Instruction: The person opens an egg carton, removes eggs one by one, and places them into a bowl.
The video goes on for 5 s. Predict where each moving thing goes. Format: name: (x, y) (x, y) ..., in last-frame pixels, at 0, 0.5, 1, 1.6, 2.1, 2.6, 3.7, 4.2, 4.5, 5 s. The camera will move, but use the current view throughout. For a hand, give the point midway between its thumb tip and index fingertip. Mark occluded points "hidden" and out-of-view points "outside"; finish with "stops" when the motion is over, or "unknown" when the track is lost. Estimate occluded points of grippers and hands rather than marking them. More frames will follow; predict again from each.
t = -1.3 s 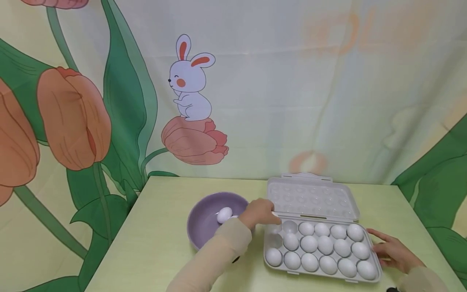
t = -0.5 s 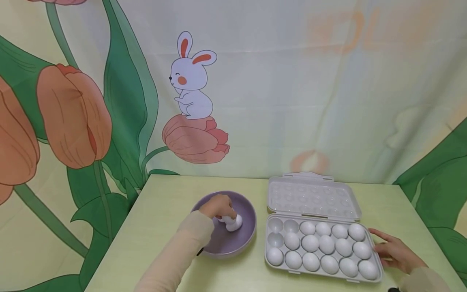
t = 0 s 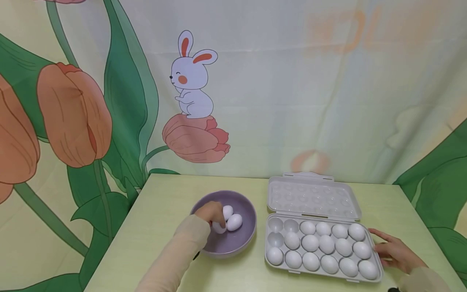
white egg: (275, 255) (275, 255) (275, 255) (275, 255) (275, 255) (275, 255) (277, 257) (279, 252) (280, 249) (266, 216)
left hand: (218, 215) (217, 217) (218, 219) (220, 217) (221, 211) (223, 204) (269, 244) (267, 247) (269, 238) (259, 207)

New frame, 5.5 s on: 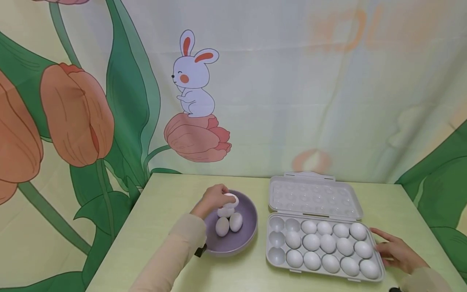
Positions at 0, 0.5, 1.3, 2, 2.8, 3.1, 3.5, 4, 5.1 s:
white egg: (230, 200) (217, 207) (216, 213) (214, 219) stops
left hand: (227, 192) (215, 200) (212, 206) (211, 206) (211, 209) (211, 209) (211, 211) (221, 198) (282, 227)

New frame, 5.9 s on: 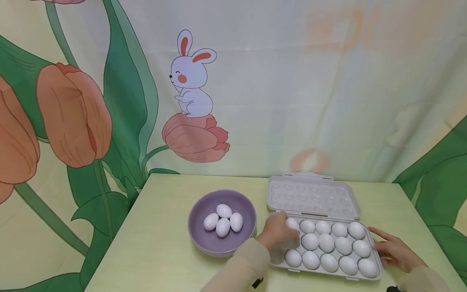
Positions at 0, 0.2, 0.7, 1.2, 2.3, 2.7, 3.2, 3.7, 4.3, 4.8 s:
white egg: (291, 225) (285, 212) (253, 199) (220, 215) (207, 234) (207, 235) (208, 237) (209, 237) stops
left hand: (281, 219) (275, 208) (247, 196) (222, 205) (208, 220) (207, 224) (207, 225) (207, 226) (211, 222) (214, 220)

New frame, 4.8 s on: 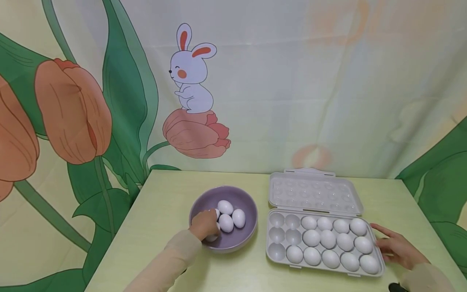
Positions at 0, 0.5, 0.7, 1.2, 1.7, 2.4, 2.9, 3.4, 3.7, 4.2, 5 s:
white egg: (294, 254) (294, 254) (294, 254) (296, 254) (297, 254) (276, 226) (246, 221) (232, 228) (229, 234) stops
left hand: (214, 217) (233, 204) (258, 212) (287, 239) (286, 243) (268, 217) (241, 212) (229, 219) (226, 223) (225, 225) (222, 225)

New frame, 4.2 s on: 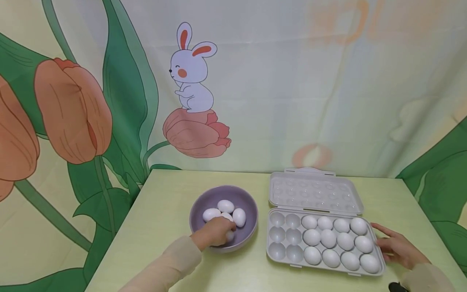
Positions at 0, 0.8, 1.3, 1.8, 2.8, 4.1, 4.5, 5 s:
white egg: (312, 255) (312, 255) (312, 255) (312, 255) (312, 255) (315, 248) (304, 227) (267, 204)
left hand: (226, 224) (223, 225) (221, 223) (219, 222) (295, 242) (302, 238) (291, 220) (259, 200)

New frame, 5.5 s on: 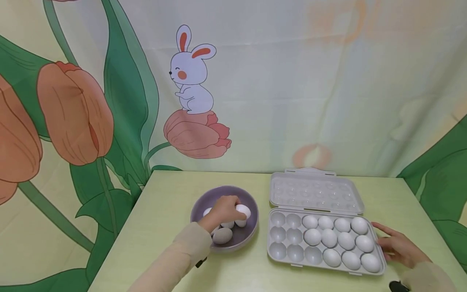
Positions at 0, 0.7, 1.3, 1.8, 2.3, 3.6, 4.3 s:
white egg: (242, 212) (239, 222) (240, 227) (240, 229) stops
left hand: (236, 206) (232, 215) (233, 219) (233, 219) (232, 221) (298, 226) (301, 225)

